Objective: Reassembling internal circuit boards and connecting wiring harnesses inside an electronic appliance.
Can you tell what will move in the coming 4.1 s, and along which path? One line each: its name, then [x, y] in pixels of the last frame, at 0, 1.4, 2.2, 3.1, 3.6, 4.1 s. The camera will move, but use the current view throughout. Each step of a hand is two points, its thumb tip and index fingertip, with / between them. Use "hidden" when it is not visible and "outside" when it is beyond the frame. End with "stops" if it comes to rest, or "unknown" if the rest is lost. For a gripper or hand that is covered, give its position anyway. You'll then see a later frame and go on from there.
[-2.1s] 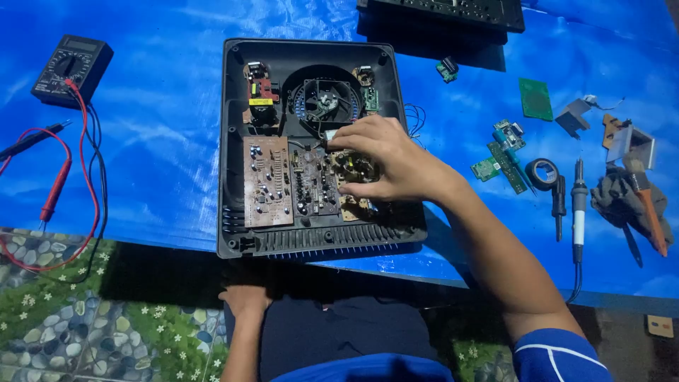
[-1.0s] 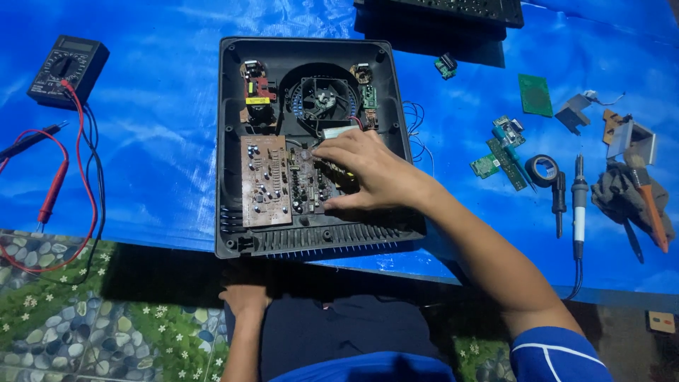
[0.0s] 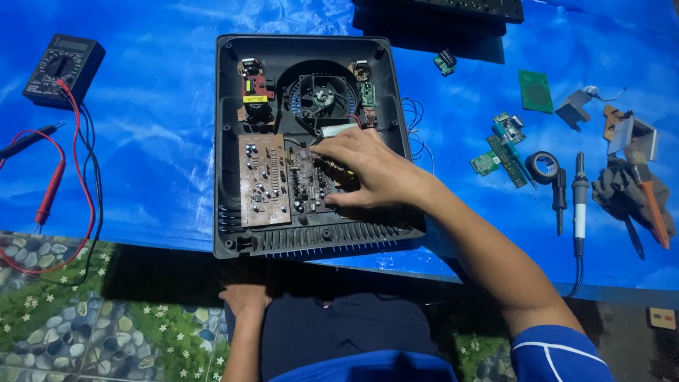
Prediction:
short black wire: hidden [416, 150] [468, 119] [396, 301] [397, 276] hidden
left hand: [268, 284]/[250, 282] [265, 284]/[243, 286] [258, 287]/[246, 296] [377, 331]/[376, 311] [381, 287]/[379, 262] [376, 283]/[366, 291]
right hand: [330, 203]/[314, 149] [432, 148]/[428, 138] [497, 89]/[489, 83] [375, 274]/[361, 262] [397, 244]/[387, 229] [489, 183]/[486, 171]

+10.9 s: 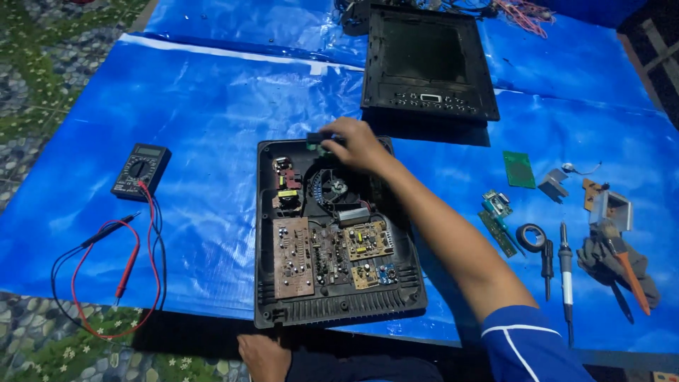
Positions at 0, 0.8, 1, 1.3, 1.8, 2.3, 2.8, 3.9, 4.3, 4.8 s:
small green board with black connector: [316, 140] [291, 161] [296, 160] [303, 159] stops
small flat green circuit board: [324, 151] hidden hidden hidden [318, 153] [323, 152] [336, 155] stops
right hand: [327, 142]/[322, 131] [299, 159]/[298, 152] [307, 156]/[305, 149] [311, 155]/[309, 148] [329, 152]/[325, 147] [338, 152]/[330, 146] [375, 159]/[370, 148] [434, 272]/[429, 255] [433, 282]/[428, 265] [465, 296]/[464, 275]

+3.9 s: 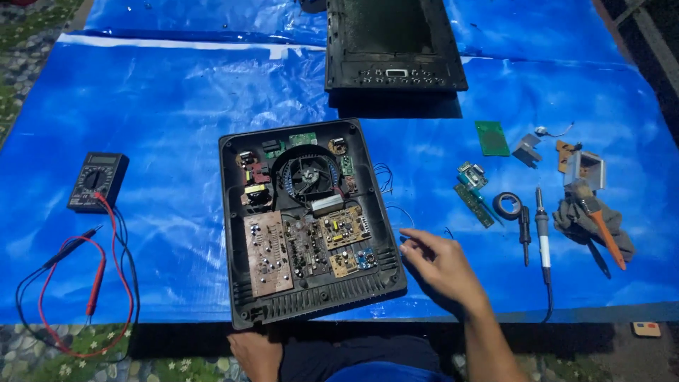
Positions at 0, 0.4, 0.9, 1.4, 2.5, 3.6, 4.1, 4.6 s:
left hand: [270, 326]/[252, 340] [266, 331]/[249, 340] [269, 332]/[247, 336] [265, 340]/[241, 336] [268, 328]/[246, 332] stops
right hand: [407, 250]/[401, 234] [407, 260]/[401, 243] [439, 270]/[438, 249] [448, 267]/[448, 248] [358, 245]/[353, 221] stops

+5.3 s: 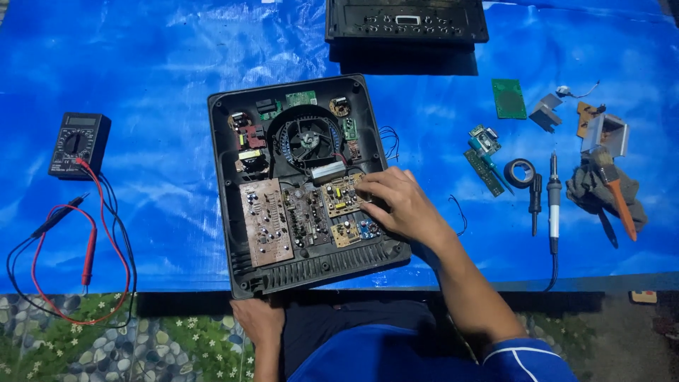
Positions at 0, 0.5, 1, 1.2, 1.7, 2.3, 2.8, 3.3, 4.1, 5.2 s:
thin white wire: [421, 197] [421, 197] [421, 197] [421, 197] [421, 197] [421, 197] [421, 197] [421, 197] [405, 178] [355, 297]
left hand: [273, 290]/[247, 292] [271, 291]/[249, 294] [270, 292]/[246, 289] [272, 291]/[247, 289] [272, 293]/[246, 286] [273, 296]/[242, 288] [272, 302]/[246, 291] [271, 297]/[240, 288] [266, 302]/[246, 293] [317, 313]/[316, 316]
right hand: [364, 207]/[358, 185] [362, 208]/[357, 185] [365, 210]/[359, 185] [365, 210]/[359, 186] [365, 211]/[360, 186] [386, 209]/[384, 183] [464, 202]/[468, 179] [467, 232]/[472, 208] [412, 181]/[411, 173] [360, 295]/[351, 288]

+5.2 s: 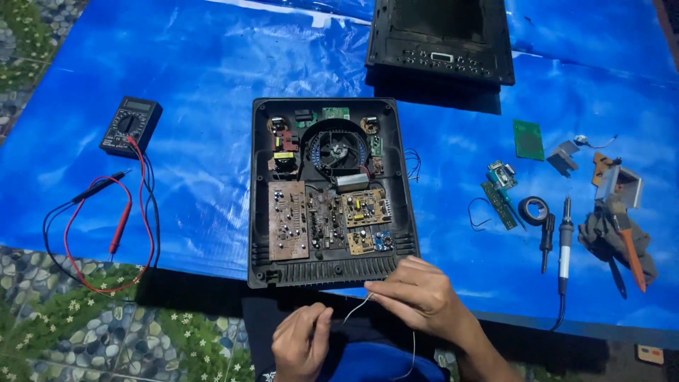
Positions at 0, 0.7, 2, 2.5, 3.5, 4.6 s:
thin white wire: [369, 298] [372, 305] [371, 302] [356, 283] [311, 164] [380, 310]
left hand: [329, 311]/[327, 313] [352, 320]/[350, 324] [346, 320]/[347, 318] [301, 313]/[300, 310] [292, 229]/[292, 220] [334, 241]/[336, 223]
right hand: [374, 297]/[368, 288] [383, 305]/[373, 296] [376, 306]/[371, 298] [412, 278]/[402, 264] [356, 158]/[351, 147] [371, 258]/[347, 256]

